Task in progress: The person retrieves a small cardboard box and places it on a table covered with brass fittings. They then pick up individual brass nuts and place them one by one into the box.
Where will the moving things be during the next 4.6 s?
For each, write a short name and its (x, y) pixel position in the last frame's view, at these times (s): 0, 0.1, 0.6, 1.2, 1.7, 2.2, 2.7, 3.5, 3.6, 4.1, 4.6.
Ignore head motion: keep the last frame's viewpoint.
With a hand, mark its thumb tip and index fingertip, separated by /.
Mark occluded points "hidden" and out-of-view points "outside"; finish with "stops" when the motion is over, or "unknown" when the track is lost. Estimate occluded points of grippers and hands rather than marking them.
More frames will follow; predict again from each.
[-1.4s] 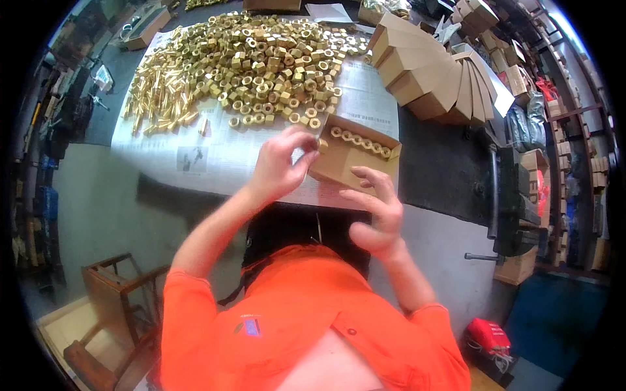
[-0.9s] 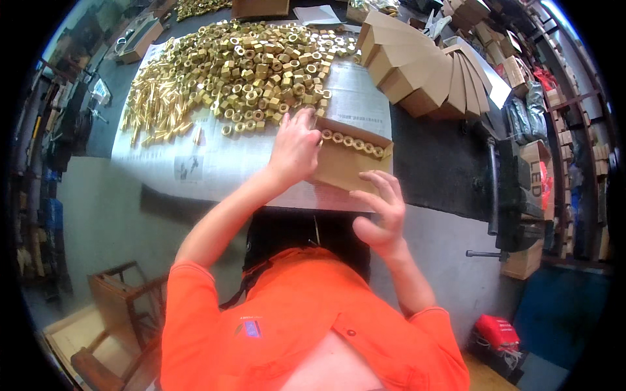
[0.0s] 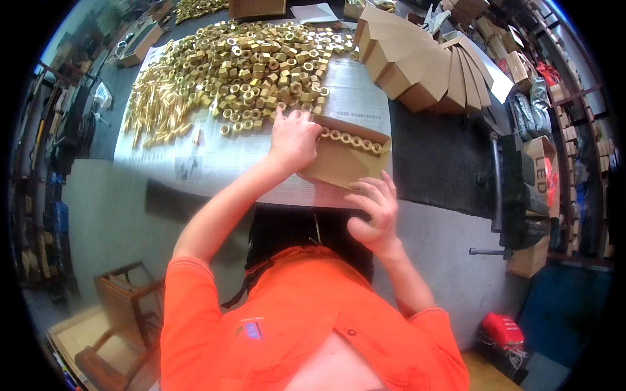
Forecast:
brass hex nut: (257, 124) (257, 124) (257, 124) (257, 124) (269, 132) (272, 138) (293, 139) (326, 142) stops
brass hex nut: (282, 121) (282, 121) (282, 121) (282, 121) (282, 121) (282, 121) (282, 121) (283, 120) (283, 120) (286, 131) (271, 150)
left hand: (312, 142)/(311, 136) (312, 142)/(311, 137) (311, 142)/(314, 139) (262, 126)/(256, 118) (270, 141)/(262, 134) (270, 142)/(267, 139) (317, 152)/(322, 149) (305, 123)/(303, 118) (283, 124)/(282, 116) (282, 134)/(276, 133) (273, 138)/(268, 150)
right hand: (357, 215)/(354, 200) (358, 215)/(354, 200) (360, 214)/(354, 199) (366, 215)/(359, 198) (370, 217)/(362, 199) (380, 217)/(375, 199) (382, 218)/(377, 199) (378, 221)/(374, 203) stops

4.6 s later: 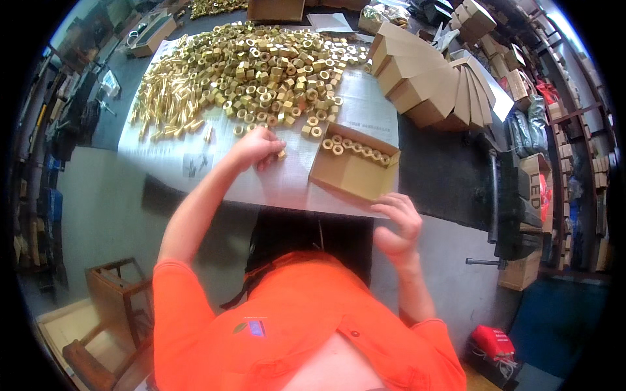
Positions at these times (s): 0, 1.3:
left hand: (285, 142)/(279, 154) (343, 164)/(339, 162)

